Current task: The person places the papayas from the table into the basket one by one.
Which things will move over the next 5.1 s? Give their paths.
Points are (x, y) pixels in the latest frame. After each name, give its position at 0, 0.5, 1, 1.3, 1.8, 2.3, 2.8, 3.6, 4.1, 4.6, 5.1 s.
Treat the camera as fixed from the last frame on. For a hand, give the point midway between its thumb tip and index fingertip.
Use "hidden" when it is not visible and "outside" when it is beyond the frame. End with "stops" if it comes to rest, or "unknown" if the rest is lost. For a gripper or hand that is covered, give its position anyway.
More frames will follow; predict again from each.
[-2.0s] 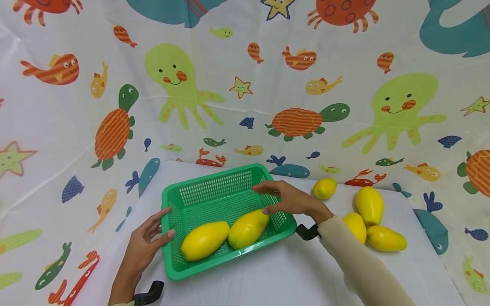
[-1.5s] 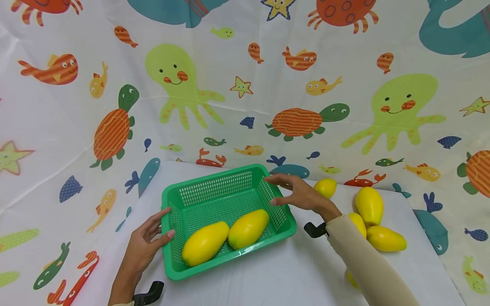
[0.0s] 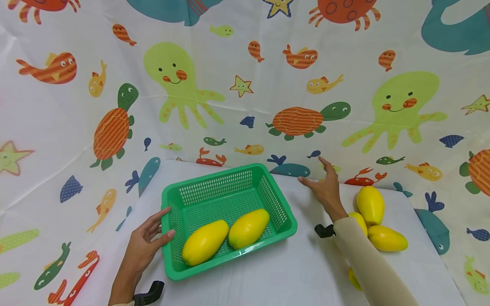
small yellow papaya: (326, 186) (326, 186) (326, 186) (323, 187) (319, 187) (310, 190) (308, 191) (301, 178) (297, 175) (290, 175) (279, 179)
right hand: (307, 166) (309, 171) (312, 176) (315, 178) (312, 181) (302, 184) (301, 187) (293, 175) (288, 171) (280, 171) (270, 174)

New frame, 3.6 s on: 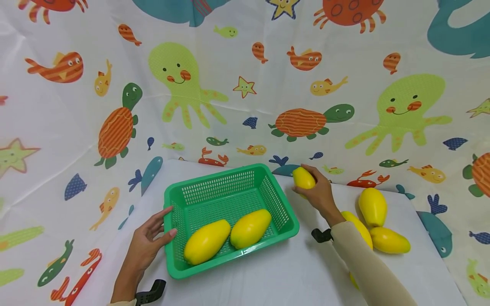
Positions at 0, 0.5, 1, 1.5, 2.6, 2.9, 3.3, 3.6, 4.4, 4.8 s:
small yellow papaya: (304, 179) (301, 177) (293, 177) (284, 179) (267, 182) (262, 181) (256, 180) (251, 182) (239, 195) (235, 200)
right hand: (295, 176) (291, 172) (282, 172) (273, 175) (255, 179) (250, 178) (243, 178) (238, 181) (227, 197) (223, 202)

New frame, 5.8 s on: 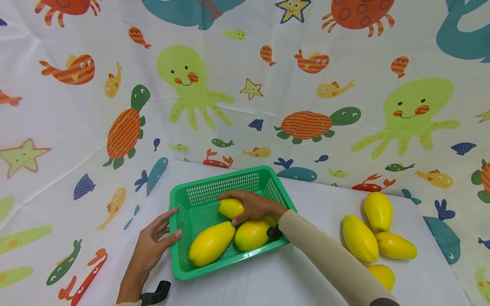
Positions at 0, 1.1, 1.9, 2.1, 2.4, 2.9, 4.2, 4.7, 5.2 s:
right hand: (220, 212) (220, 215) (226, 203) (231, 196) (239, 190) (255, 187) (292, 189) (305, 192) (320, 198)

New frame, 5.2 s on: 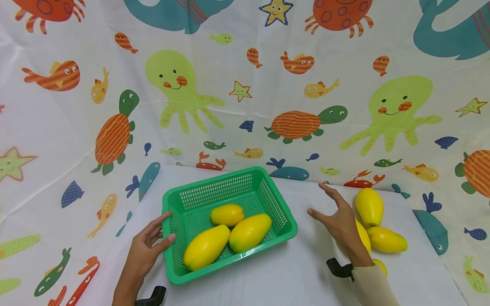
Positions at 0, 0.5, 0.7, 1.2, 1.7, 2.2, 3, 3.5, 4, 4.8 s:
large yellow papaya: (360, 234) (360, 234) (360, 234) (360, 234) (352, 234) (348, 233) (330, 226) (324, 219) (319, 207) (300, 195)
right hand: (311, 196) (323, 202) (330, 205) (339, 214) (348, 219) (340, 220) (323, 219) (317, 212) (312, 200) (291, 190)

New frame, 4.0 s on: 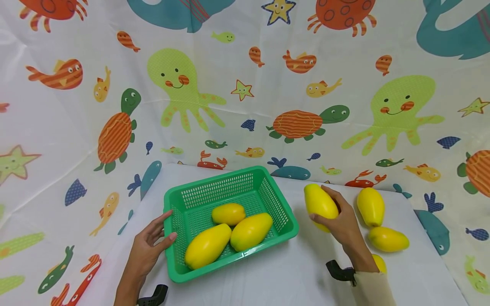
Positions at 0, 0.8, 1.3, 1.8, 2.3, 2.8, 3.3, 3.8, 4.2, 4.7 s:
large yellow papaya: (322, 207) (301, 194) (282, 191) (265, 190) (249, 192) (230, 197) (219, 199) (211, 200) (208, 203) (204, 206)
right hand: (313, 200) (292, 189) (273, 186) (255, 186) (239, 190) (220, 194) (209, 194) (199, 194) (196, 198) (192, 201)

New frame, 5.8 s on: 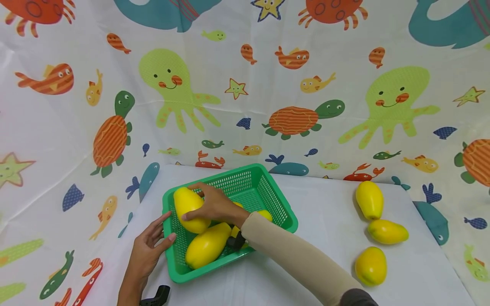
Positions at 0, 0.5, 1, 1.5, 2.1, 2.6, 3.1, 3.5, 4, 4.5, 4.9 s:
right hand: (180, 203) (178, 204) (178, 206) (180, 211) (182, 211) (182, 206) (187, 196) (203, 184) (231, 168) (257, 157) (274, 154)

